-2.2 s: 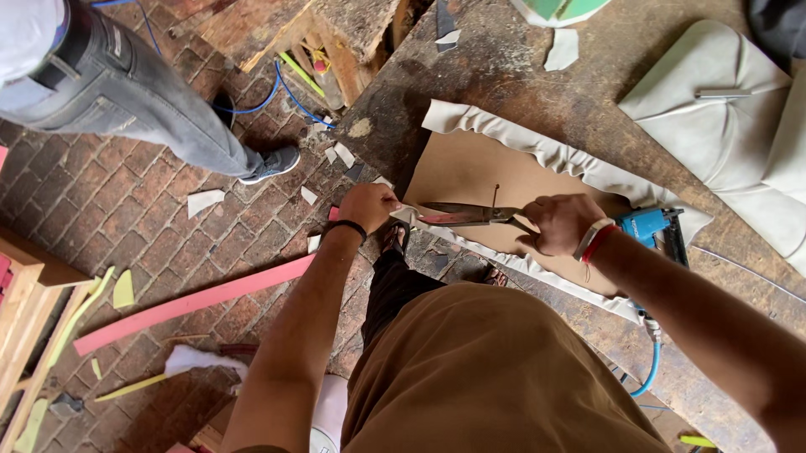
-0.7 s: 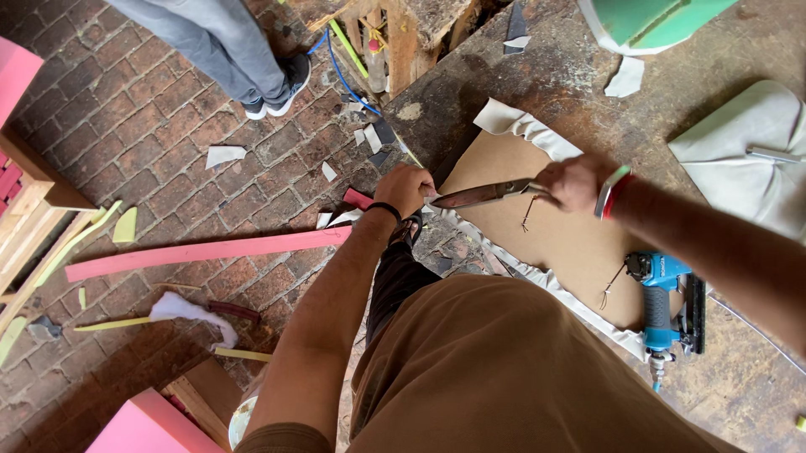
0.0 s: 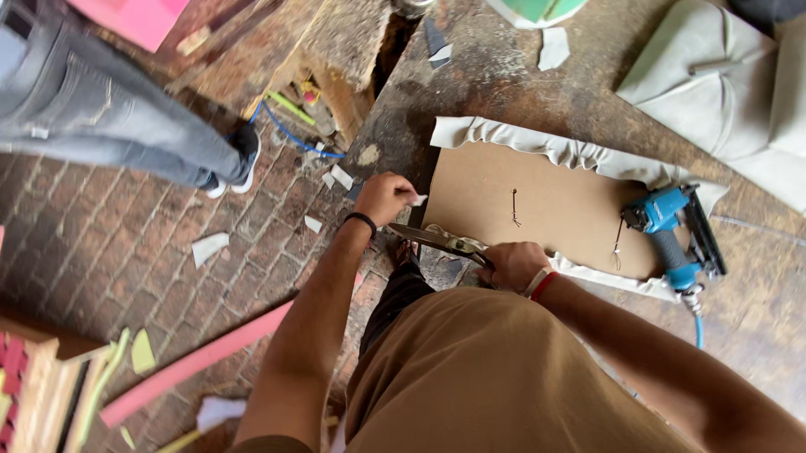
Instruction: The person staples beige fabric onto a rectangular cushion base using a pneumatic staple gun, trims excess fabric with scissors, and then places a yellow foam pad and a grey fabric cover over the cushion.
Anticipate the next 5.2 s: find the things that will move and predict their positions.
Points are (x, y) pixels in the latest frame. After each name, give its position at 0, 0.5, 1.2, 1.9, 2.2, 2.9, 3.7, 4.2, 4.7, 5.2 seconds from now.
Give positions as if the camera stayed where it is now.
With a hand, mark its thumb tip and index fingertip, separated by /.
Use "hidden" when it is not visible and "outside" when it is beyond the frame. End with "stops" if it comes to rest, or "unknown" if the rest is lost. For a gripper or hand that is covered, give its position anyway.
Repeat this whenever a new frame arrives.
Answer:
fabric-covered rectangular cushion board: (554, 209) (554, 209) (554, 209) (554, 209) (554, 209) (554, 209) (565, 196) (562, 212) (621, 177) outside
large metal scissors: (453, 244) (468, 210) (466, 196) (493, 206) (519, 139) (486, 113) (523, 73) (527, 90) hidden hidden
blue pneumatic staple gun: (671, 233) (671, 233) (671, 233) (671, 233) (671, 233) (671, 233) (671, 233) (692, 234) (713, 227) (706, 231)
grey-backed fabric scrap: hidden (453, 127) (459, 129) (457, 116) (470, 98) (465, 55) hidden hidden hidden hidden
left hand: (414, 197)/(412, 194) (434, 147)/(450, 130) (441, 146)/(443, 147) (448, 116)/(447, 114) (465, 84)/(467, 88) (457, 44)/(458, 45) (442, 159)/(428, 171) (441, 193)/(436, 199) (590, 145)/(586, 138) outside
right hand: (477, 274)/(494, 267) (474, 231)/(472, 260) (457, 211)/(458, 240) (477, 238)/(498, 259) (538, 168)/(558, 144) (505, 130)/(522, 125) (566, 102)/(571, 86) (638, 244)/(720, 223) (688, 241)/(742, 217) (687, 256)/(712, 215)

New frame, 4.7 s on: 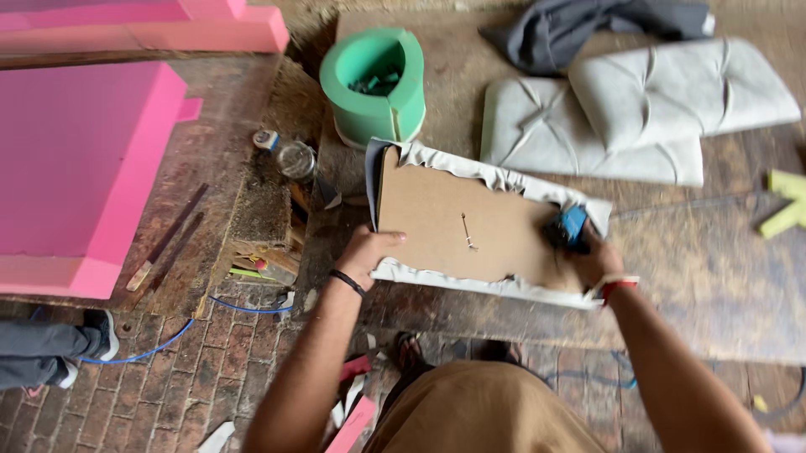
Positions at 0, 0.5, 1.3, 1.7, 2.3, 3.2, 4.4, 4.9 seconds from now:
fabric-covered rectangular cushion board: (482, 226) (463, 161) (445, 184) (435, 183) (455, 185) (483, 192) (480, 194) (486, 171)
blue pneumatic staple gun: (574, 230) (560, 238) (568, 245) (574, 251) (637, 144) (667, 175) (691, 149) (549, 219)
left hand: (406, 233)/(410, 225) (513, 115)/(466, 90) (505, 39)/(520, 27) (484, 81)/(451, 40) (538, 97)/(497, 27) (530, 86)/(547, 61) (528, 186)/(523, 43) (494, 227)/(470, 128)
right hand: (557, 251)/(583, 216) (568, 261)/(567, 222) (485, 156)/(544, 15) (518, 204)/(529, 182) (639, 191)/(627, 146) (659, 233)/(644, 173) (655, 214)/(639, 148) (550, 248)/(549, 211)

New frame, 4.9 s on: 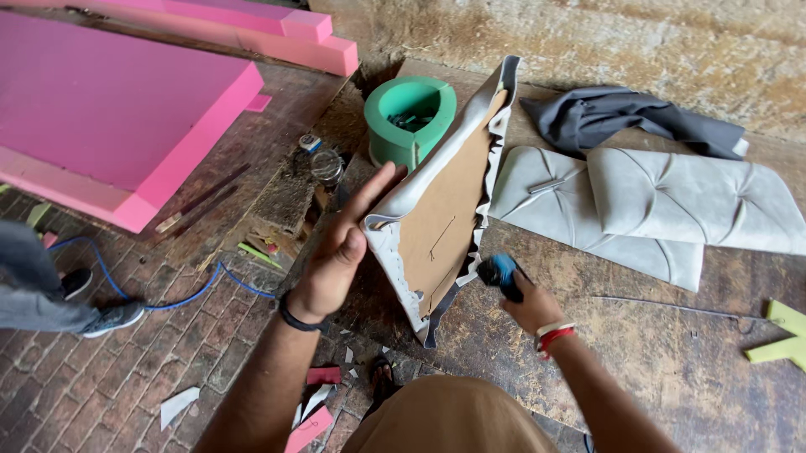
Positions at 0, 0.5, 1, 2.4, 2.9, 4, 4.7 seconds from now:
fabric-covered rectangular cushion board: (441, 214) (427, 211) (410, 222) (410, 198) (410, 194) (409, 204) (412, 213)
blue pneumatic staple gun: (504, 276) (494, 315) (494, 315) (509, 306) (510, 258) (467, 237) (468, 257)
left hand: (353, 232)/(384, 168) (359, 219)/(370, 169) (365, 210)/(367, 220) (366, 196)/(366, 147) (377, 208)/(376, 151) (377, 222)/(373, 156) (380, 238)/(369, 161)
right hand: (499, 303)/(510, 271) (457, 248)/(461, 215) (364, 179)/(361, 180) (497, 326)/(514, 297) (494, 315)/(499, 280) (460, 295)/(462, 269) (452, 316)/(460, 293)

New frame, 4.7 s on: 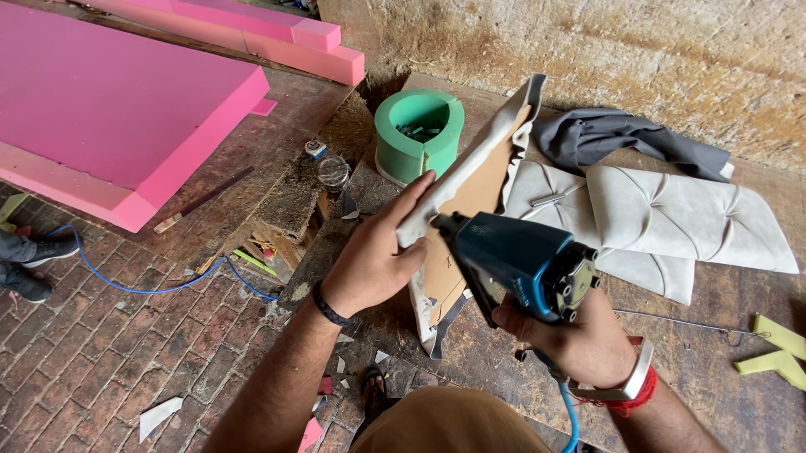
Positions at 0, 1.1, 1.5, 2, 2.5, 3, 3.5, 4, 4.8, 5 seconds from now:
fabric-covered rectangular cushion board: (463, 220) (476, 205) (479, 176) (509, 176) (503, 189) (505, 212) (519, 218) (525, 233) (515, 237) (523, 233)
blue pneumatic staple gun: (516, 264) (538, 309) (538, 309) (538, 309) (538, 309) (555, 308) (621, 241) (677, 191) (635, 222) (644, 229)
left hand: (429, 244)/(426, 169) (528, 119)/(505, 108) (519, 94)/(523, 97) (532, 114)/(534, 127) (559, 105)/(541, 133) (555, 138)/(543, 127) (578, 148)/(583, 136) (588, 166)/(596, 147) (586, 127)/(587, 142) (605, 143)/(593, 139)
right hand: (502, 322)/(508, 299) (531, 134)/(534, 105) (513, 114)/(527, 95) (555, 99)/(542, 128) (551, 120)/(533, 135) (533, 326)/(550, 298) (608, 276)/(604, 269) (648, 227)/(632, 211) (608, 264)/(607, 230) (614, 264)/(617, 228)

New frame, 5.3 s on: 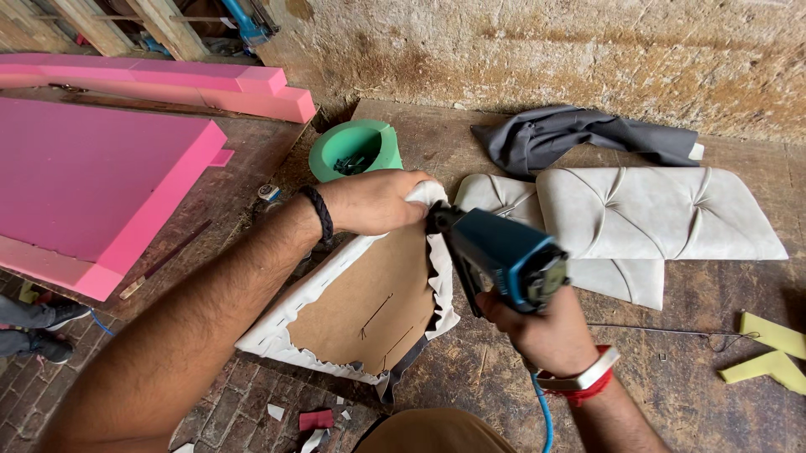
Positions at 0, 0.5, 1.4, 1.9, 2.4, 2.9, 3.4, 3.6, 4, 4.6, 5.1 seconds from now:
fabric-covered rectangular cushion board: (365, 292) (364, 296) (367, 301) (370, 304) (367, 305) (287, 286) (291, 353) (341, 332) (355, 301) (341, 346) (358, 330)
large metal scissors: hidden hidden hidden hidden hidden hidden (339, 260) (335, 261) (327, 261) (316, 262) (311, 270)
blue pneumatic staple gun: (497, 258) (502, 245) (495, 264) (495, 270) (487, 278) (524, 319) (517, 353) stops
left hand: (425, 212)/(436, 195) (427, 230)/(434, 177) (404, 245)/(427, 180) (394, 258)/(421, 185) (389, 274)/(410, 185) (255, 228)/(265, 204) (164, 346)/(173, 334) (223, 390)/(237, 361) (248, 362)/(263, 348) (267, 408)/(275, 403) (281, 378)/(300, 386)
right hand: (486, 304)/(486, 257) (487, 295)/(484, 256) (477, 320)/(485, 267) (469, 325)/(473, 286) (465, 336)/(475, 324) (513, 346)/(531, 310) (424, 358)/(420, 385) (398, 330)/(389, 327) (330, 246)/(347, 247) (342, 274)/(347, 256) (331, 291)/(355, 280)

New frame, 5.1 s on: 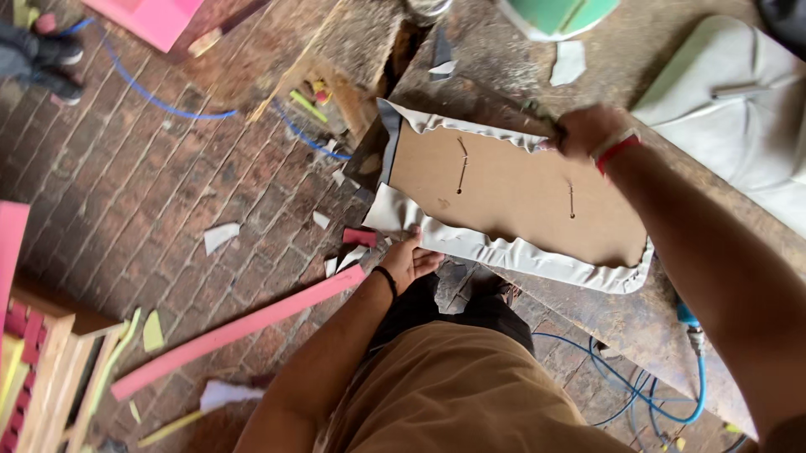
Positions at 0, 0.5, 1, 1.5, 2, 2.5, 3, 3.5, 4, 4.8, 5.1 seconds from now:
large metal scissors: (523, 111) (518, 260) (462, 258) (434, 244) (383, 230) (392, 210) (430, 188) (416, 152) (414, 155) (449, 122) (422, 101)
large beige fabric offcut: (390, 210) (460, 263) (438, 307) (414, 294) (358, 297) (386, 259) (211, 150) hidden hidden hidden hidden
left hand: (418, 228)/(433, 241) (428, 226)/(424, 227) (427, 234)/(427, 238) (444, 231)/(442, 234) (458, 237)/(457, 239) (474, 230)/(472, 232) (318, 157)/(312, 142) (405, 101)/(399, 113) (403, 107)/(397, 119) (401, 94)/(398, 102) (401, 96)/(398, 105)
right hand: (534, 148)/(565, 141) (535, 290)/(559, 272) (483, 283)/(490, 250) (437, 274)/(462, 262) (439, 271)/(460, 252) (445, 265)/(456, 264) (446, 211)/(451, 238) (417, 179)/(430, 209) (409, 186)/(423, 214) (463, 163)/(486, 154) (436, 140)/(462, 134)

